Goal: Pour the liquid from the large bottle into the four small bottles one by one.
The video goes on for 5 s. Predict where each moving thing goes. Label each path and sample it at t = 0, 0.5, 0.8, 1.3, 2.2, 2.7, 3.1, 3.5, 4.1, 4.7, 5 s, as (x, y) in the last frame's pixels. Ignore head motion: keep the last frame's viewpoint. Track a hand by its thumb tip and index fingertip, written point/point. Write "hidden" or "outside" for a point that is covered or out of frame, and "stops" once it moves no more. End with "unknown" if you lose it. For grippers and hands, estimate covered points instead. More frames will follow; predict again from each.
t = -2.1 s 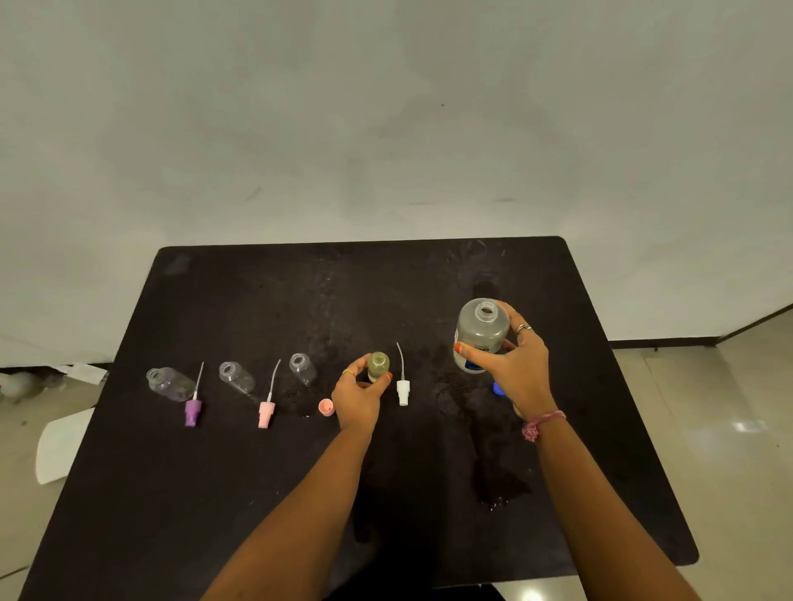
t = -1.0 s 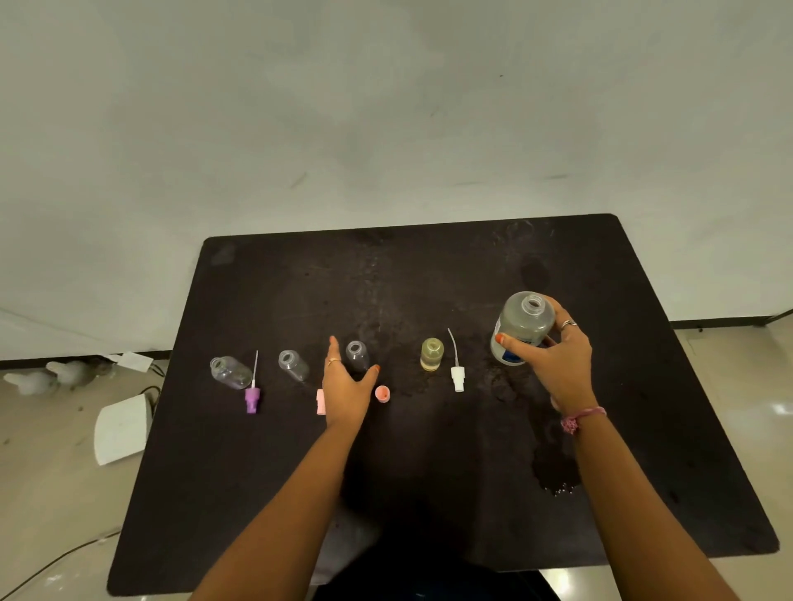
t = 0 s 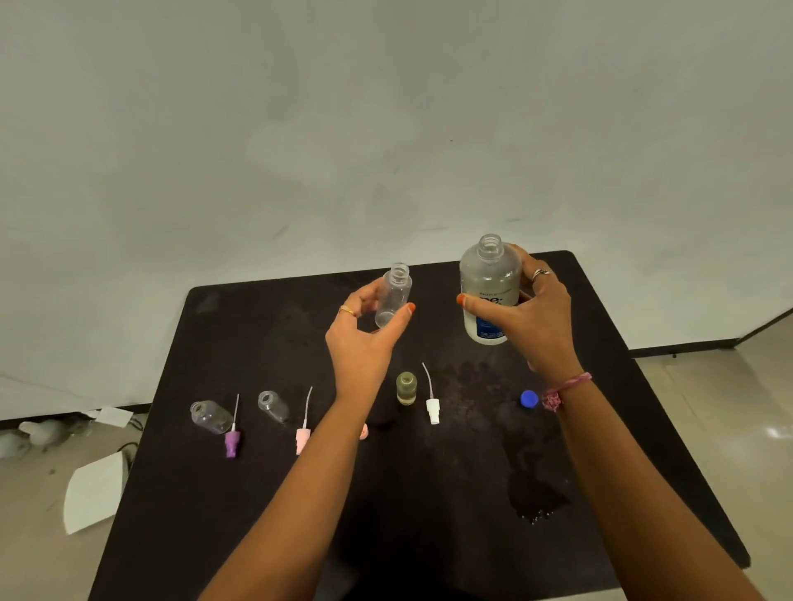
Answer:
large clear bottle with blue label: (491, 290) (522, 216) (537, 167) (542, 133) (526, 115) (520, 111) stops
small clear bottle: (394, 295) (444, 224) (456, 205) (459, 188) (448, 179) stops
left hand: (409, 305)/(384, 278) (464, 240)/(427, 208) (479, 220)/(436, 187) (483, 203)/(438, 171) (471, 191)/(429, 160) (470, 188)/(429, 157) (468, 185)/(429, 157) (469, 186)/(429, 156) (467, 186)/(427, 160) stops
right hand: (462, 298)/(492, 251) (491, 237)/(523, 157) (504, 212)/(533, 110) (517, 184)/(541, 71) (516, 158)/(524, 46) (512, 149)/(517, 41) stops

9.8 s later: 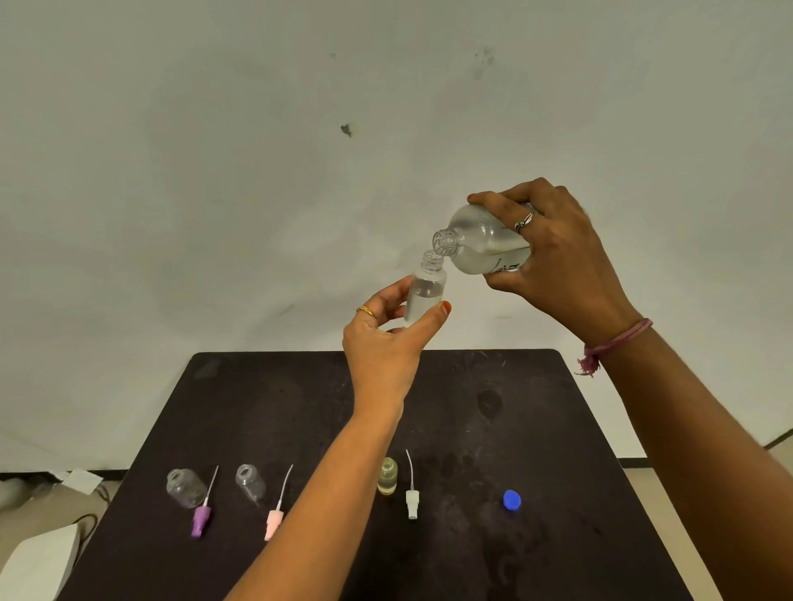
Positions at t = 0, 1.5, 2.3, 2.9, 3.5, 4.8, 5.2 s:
large clear bottle with blue label: (487, 239) (491, 240) (496, 241) (499, 241) (501, 245) (470, 341) (443, 373)
small clear bottle: (425, 289) (430, 290) (434, 291) (437, 291) (438, 293) (384, 355) (340, 409)
left hand: (444, 296)/(413, 274) (450, 296)/(417, 274) (452, 297)/(420, 275) (455, 298)/(422, 277) (458, 301)/(425, 279) (403, 367)/(375, 340) (353, 423)/(329, 397)
right hand: (485, 266)/(480, 196) (492, 268)/(484, 197) (496, 270)/(488, 197) (499, 270)/(490, 199) (499, 273)/(492, 201) (447, 351)/(468, 300) (421, 382)/(448, 336)

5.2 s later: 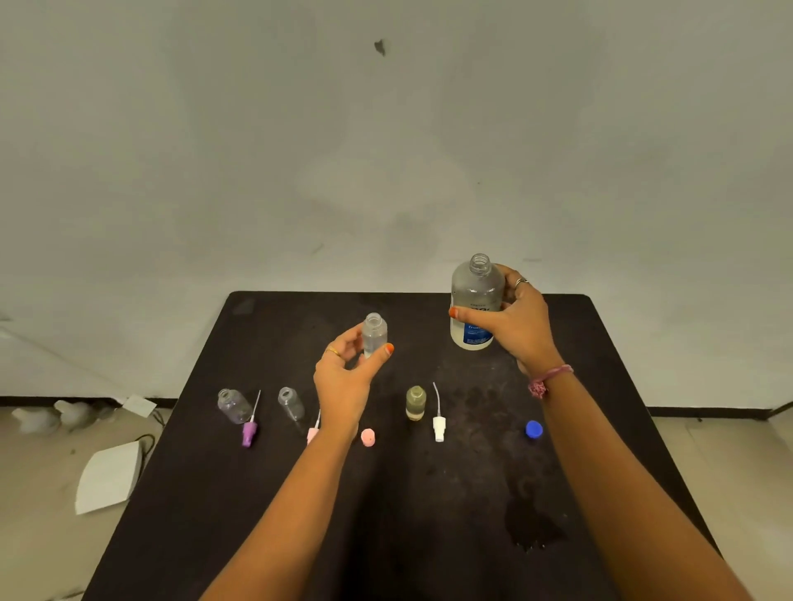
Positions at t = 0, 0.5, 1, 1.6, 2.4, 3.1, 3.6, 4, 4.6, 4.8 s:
large clear bottle with blue label: (476, 304) (456, 323) (448, 331) (442, 330) (433, 338) (454, 321) (496, 279) (534, 238) (579, 178) (587, 158)
small clear bottle: (374, 337) (352, 387) (351, 402) stops
small clear bottle: (291, 404) (291, 404) (291, 404) (291, 404) (288, 402) (296, 345) (377, 272) (456, 228) (513, 185) (522, 184)
left hand: (387, 348)/(364, 324) (362, 394)/(348, 378) (361, 412)/(351, 397) (334, 401)/(322, 379) (300, 411)/(287, 396) (311, 347)/(297, 332) (395, 278)/(373, 260) (470, 236)/(443, 212) (527, 199)/(495, 177) (537, 200)/(504, 177)
right hand: (454, 311)/(482, 269) (435, 328)/(463, 293) (427, 336)/(455, 302) (423, 336)/(450, 304) (414, 344)/(441, 311) (431, 326)/(461, 292) (471, 283)/(500, 242) (509, 243)/(536, 187) (551, 208)/(575, 122) (555, 200)/(582, 111)

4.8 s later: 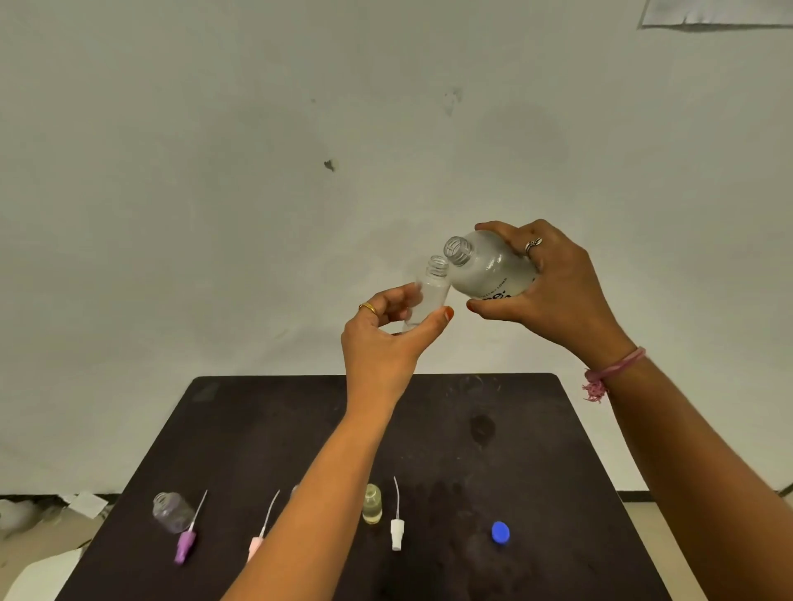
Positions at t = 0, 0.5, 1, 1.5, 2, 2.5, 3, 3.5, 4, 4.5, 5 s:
large clear bottle with blue label: (492, 266) (504, 259) stops
small clear bottle: (429, 292) (442, 300) (447, 299) (444, 299) (448, 302) stops
left hand: (446, 306)/(417, 284) (459, 310)/(431, 290) (463, 308)/(435, 288) stops
right hand: (468, 303)/(482, 228) (495, 292)/(499, 219) (505, 280)/(504, 211) (505, 275)/(500, 207) (505, 277)/(500, 210) (507, 275)/(500, 207) (509, 275)/(499, 208) (506, 274)/(497, 207) (507, 278)/(498, 212) stops

